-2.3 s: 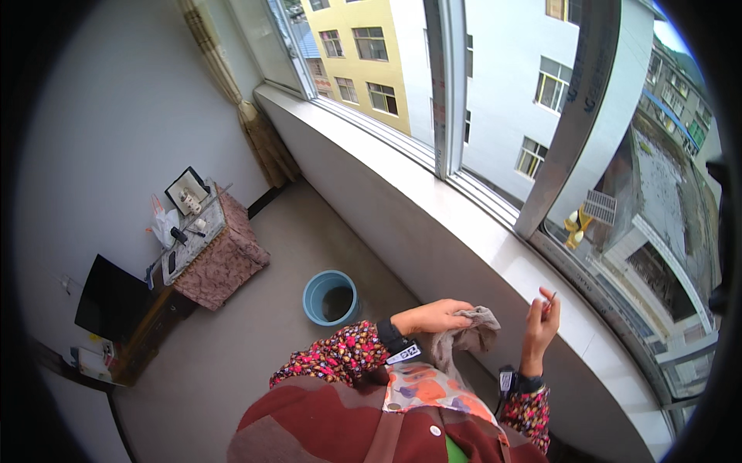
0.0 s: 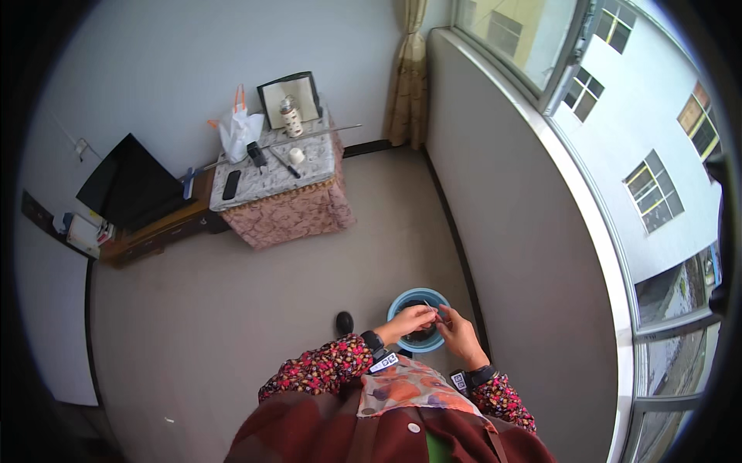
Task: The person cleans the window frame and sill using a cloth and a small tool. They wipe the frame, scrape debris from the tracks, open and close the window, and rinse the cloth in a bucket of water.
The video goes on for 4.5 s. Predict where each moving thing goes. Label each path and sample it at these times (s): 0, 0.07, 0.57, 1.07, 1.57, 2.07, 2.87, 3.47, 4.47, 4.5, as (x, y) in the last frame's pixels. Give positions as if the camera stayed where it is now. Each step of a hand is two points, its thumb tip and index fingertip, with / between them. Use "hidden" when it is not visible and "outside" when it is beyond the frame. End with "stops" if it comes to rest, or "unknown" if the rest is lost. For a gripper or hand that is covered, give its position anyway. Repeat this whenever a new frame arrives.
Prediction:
small screwdriver with clear and red handle: (434, 311) (432, 310) (388, 253) (438, 254) (462, 219) (467, 196) (471, 192) stops
left hand: (427, 320)/(431, 319) (428, 312)/(434, 313) (386, 248)/(389, 254) (434, 239)/(437, 245) (462, 210)/(462, 217) (468, 188)/(468, 195) (473, 185)/(473, 192) stops
right hand: (440, 325)/(441, 308) (435, 323)/(437, 307) (392, 264)/(399, 253) (550, 239)/(550, 234) (572, 132)/(571, 131) (560, 135)/(560, 134) (563, 137)/(558, 131) (569, 146)/(564, 138) (568, 135)/(571, 136) (573, 131)/(577, 135)

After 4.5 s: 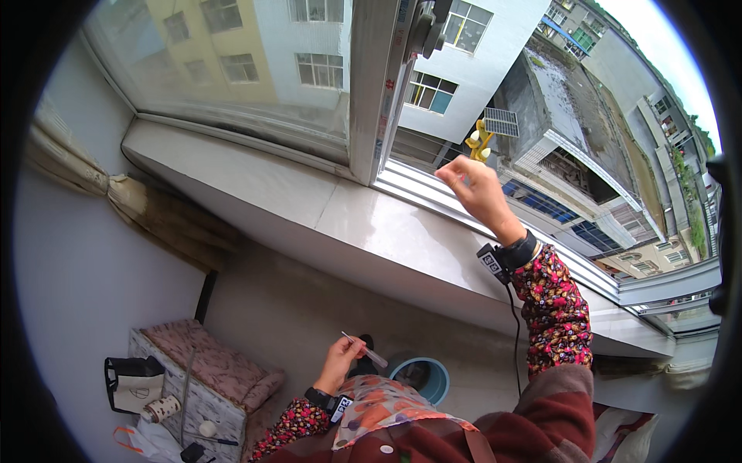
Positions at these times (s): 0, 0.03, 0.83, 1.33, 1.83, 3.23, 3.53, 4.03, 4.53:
small screwdriver with clear and red handle: (365, 351) (365, 349) (352, 360) (369, 360) (370, 342) (370, 338) (363, 340) (368, 347) (393, 376)
sliding window pane with taped frame: hidden hidden (407, 82) (478, 100) (539, 100) (563, 101) (561, 102) (567, 121) (632, 156)
left hand: (359, 341)/(364, 343) (359, 341)/(364, 343) (342, 352)/(347, 352) (363, 351)/(367, 353) (366, 332)/(368, 335) (364, 327)/(368, 329) (357, 329)/(361, 331) (364, 337)/(367, 339) (396, 366)/(394, 367)
right hand: (435, 187)/(435, 178) (439, 174)/(443, 167) (449, 93)/(406, 80) (556, 171)/(519, 156) (595, 218)/(614, 216) (639, 252)/(658, 276) (642, 257)/(656, 277) (639, 258)/(654, 274) (471, 352)/(463, 352)

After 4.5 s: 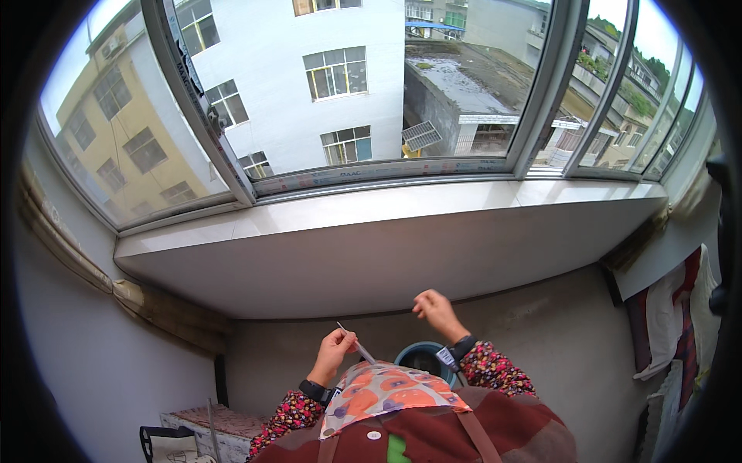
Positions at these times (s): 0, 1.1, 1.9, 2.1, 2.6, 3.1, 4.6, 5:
small screwdriver with clear and red handle: (357, 345) hidden (250, 112) (246, 121) (242, 129) (349, 105) (256, 188) (287, 177)
sliding window pane with latch: (133, 127) (133, 127) (133, 127) (133, 127) (133, 75) (165, 56) (138, 158) (138, 158)
left hand: (352, 333)/(355, 337) (295, 365)/(300, 359) (246, 362)/(250, 360) (232, 340)/(235, 337) (247, 298)/(251, 296) (251, 285)/(256, 283) (124, 247)/(122, 241) (122, 247)/(120, 242)
right hand: (420, 297)/(416, 302) (368, 332)/(371, 333) (237, 124)/(253, 109) (233, 123)/(244, 112) (239, 130)/(246, 117) (346, 107)/(354, 98) (251, 180)/(258, 178) (282, 170)/(291, 174)

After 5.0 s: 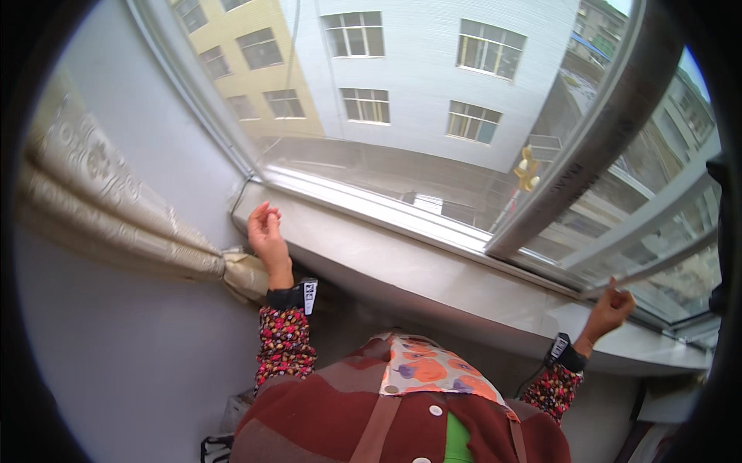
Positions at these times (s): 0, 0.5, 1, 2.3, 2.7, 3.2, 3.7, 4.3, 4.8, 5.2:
small screwdriver with clear and red handle: (614, 294) hidden hidden hidden hidden hidden hidden hidden hidden (516, 331)
sliding window pane with latch: (400, 110) (474, 128) (596, 199) (647, 252) (594, 262) stops
left hand: (272, 214)/(267, 204) (350, 212)/(332, 182) (436, 239)/(442, 214) (558, 278)/(555, 233) (339, 198)/(349, 189) (269, 196)/(270, 187) (292, 204)/(301, 192) (326, 192)/(329, 190) (334, 205)/(339, 204) (362, 187)/(361, 185)
right hand: (612, 280)/(617, 293) (661, 316)/(660, 325) (624, 356)/(621, 359) (600, 374)/(595, 377) (535, 352)/(538, 355) (536, 334)/(537, 337) (521, 315)/(523, 318) stops

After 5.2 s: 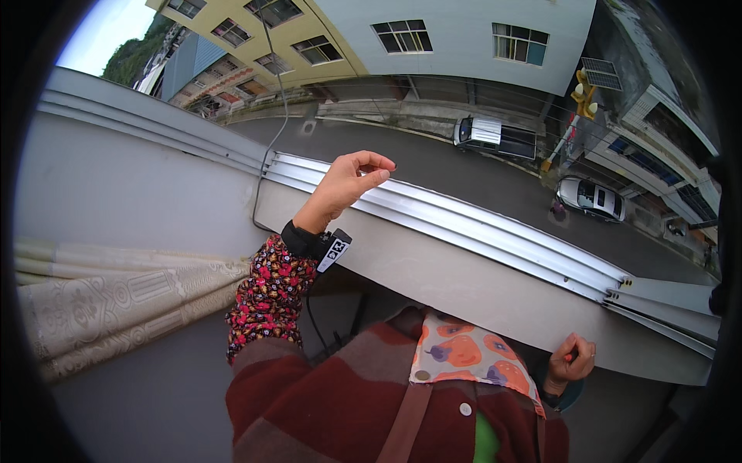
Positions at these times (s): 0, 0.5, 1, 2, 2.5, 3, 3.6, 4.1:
left hand: (389, 173)/(390, 168) (349, 134)/(364, 122) (337, 189)/(353, 188) (348, 190)/(373, 190) (362, 191)/(380, 189) (441, 124)/(446, 114) (460, 208)/(467, 201) (449, 210)/(476, 224)

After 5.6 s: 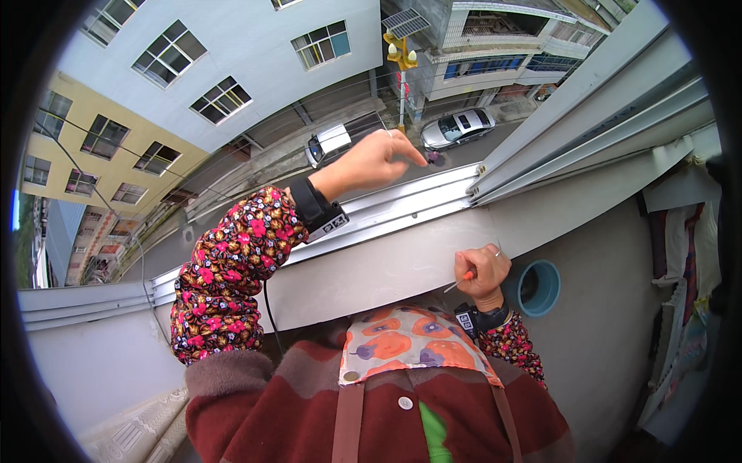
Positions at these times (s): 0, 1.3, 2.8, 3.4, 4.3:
left hand: (400, 165)/(421, 163) (441, 163)/(439, 161) (454, 178)/(472, 181) (441, 153)/(427, 147) (423, 171)/(435, 164)

